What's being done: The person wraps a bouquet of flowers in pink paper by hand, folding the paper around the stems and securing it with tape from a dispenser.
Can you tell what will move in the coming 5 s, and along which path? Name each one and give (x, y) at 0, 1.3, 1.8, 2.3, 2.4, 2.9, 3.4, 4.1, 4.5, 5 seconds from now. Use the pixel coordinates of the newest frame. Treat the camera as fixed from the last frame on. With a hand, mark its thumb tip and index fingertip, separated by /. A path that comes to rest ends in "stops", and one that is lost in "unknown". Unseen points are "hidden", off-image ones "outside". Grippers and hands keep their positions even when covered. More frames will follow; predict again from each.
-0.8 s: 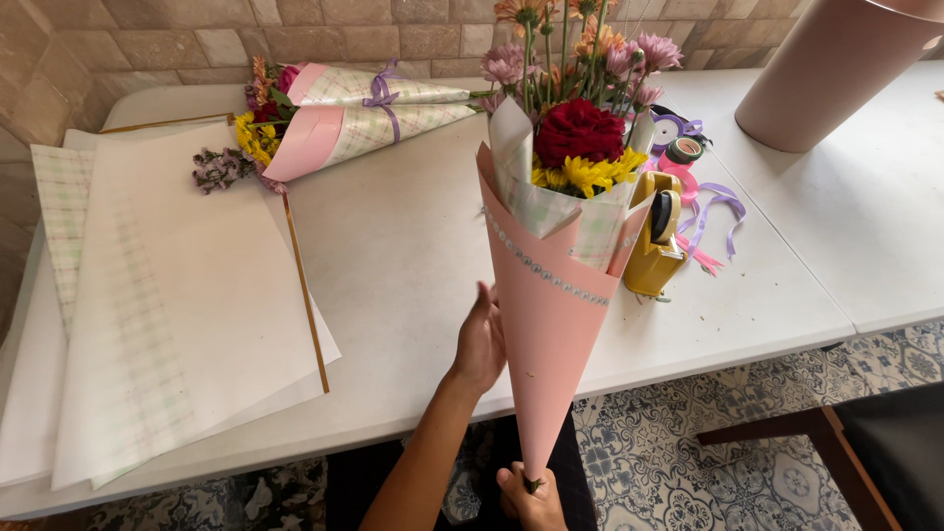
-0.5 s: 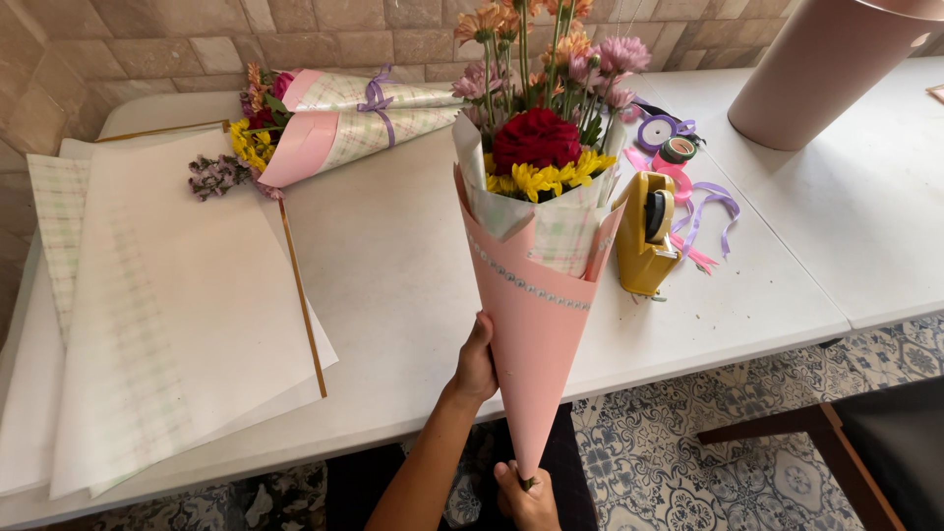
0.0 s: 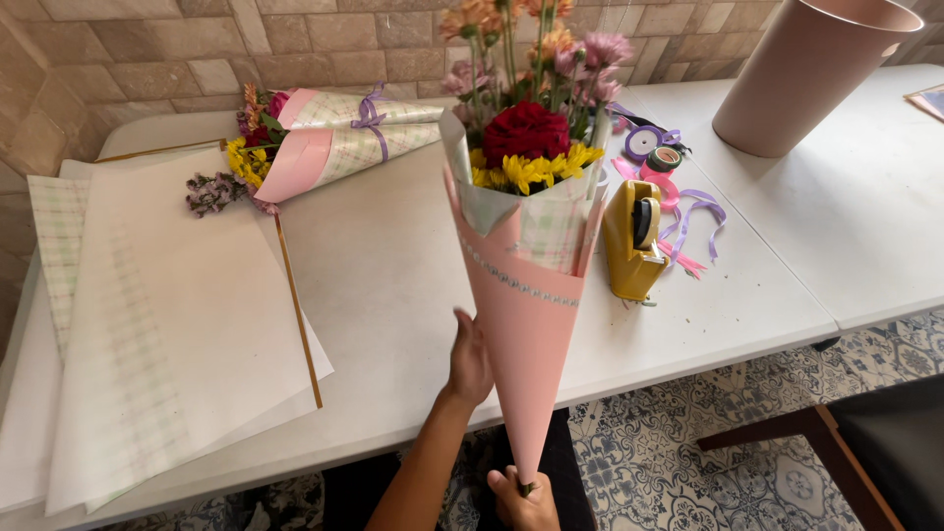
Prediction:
flower bouquet in pink paper cone with silver trim: (525, 263) (466, 242) (401, 289) (446, 250) (445, 247) (403, 285) (404, 288) (396, 280) stops
left hand: (457, 310)/(508, 288) (391, 303)/(428, 273) (421, 353)/(379, 318) (413, 354)/(387, 319) (421, 352)/(398, 319) (411, 331)/(432, 316) (389, 334)/(385, 315) (394, 328)/(392, 309) (384, 280)/(374, 258) (391, 320)/(385, 313)
right hand: (490, 474)/(523, 496) (458, 463)/(497, 483) (447, 474)/(472, 495) (523, 445)/(543, 466) (540, 438)/(553, 454) (548, 446)/(564, 449) (521, 355)/(513, 340) (409, 320)/(414, 321) (414, 326)/(411, 324) (423, 325)/(421, 328)

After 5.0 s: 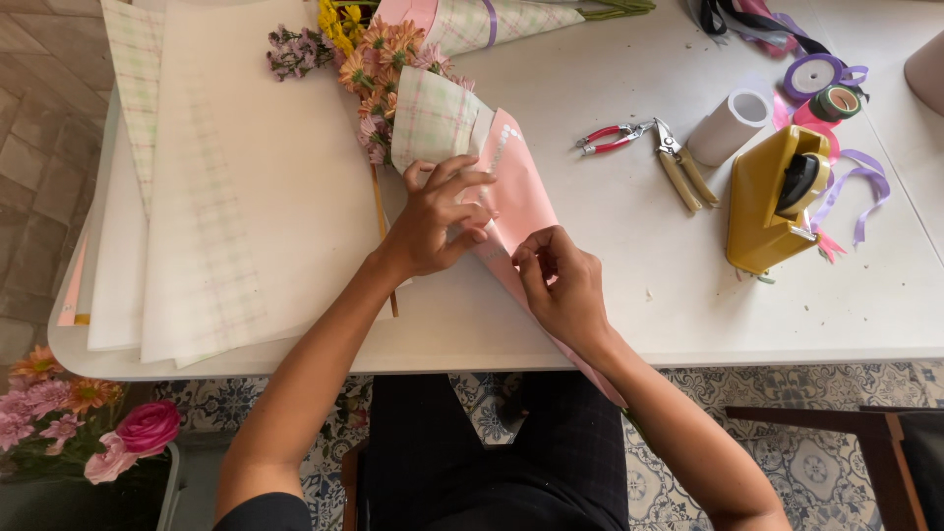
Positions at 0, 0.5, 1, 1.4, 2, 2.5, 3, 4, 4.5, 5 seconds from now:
flower bouquet in pink paper cone with silver trim: (499, 192) (495, 193) (501, 187) (498, 188) (501, 189) (498, 197) (501, 175) (528, 203) (565, 199) (571, 196)
left hand: (493, 239)/(480, 228) (484, 220)/(476, 218) (493, 232)/(510, 218) (510, 264)/(523, 233) (515, 272)/(531, 233) (494, 271)/(486, 210) (456, 332)/(439, 284) (552, 271)/(478, 229) (527, 251)/(576, 256) (532, 248)/(553, 268)
right hand: (528, 253)/(525, 256) (546, 228)/(549, 233) (549, 228)/(552, 233) (535, 226)/(561, 220) (591, 272)/(625, 231) (627, 409)/(633, 420) (548, 431)/(558, 445) (535, 424)/(544, 441) unknown

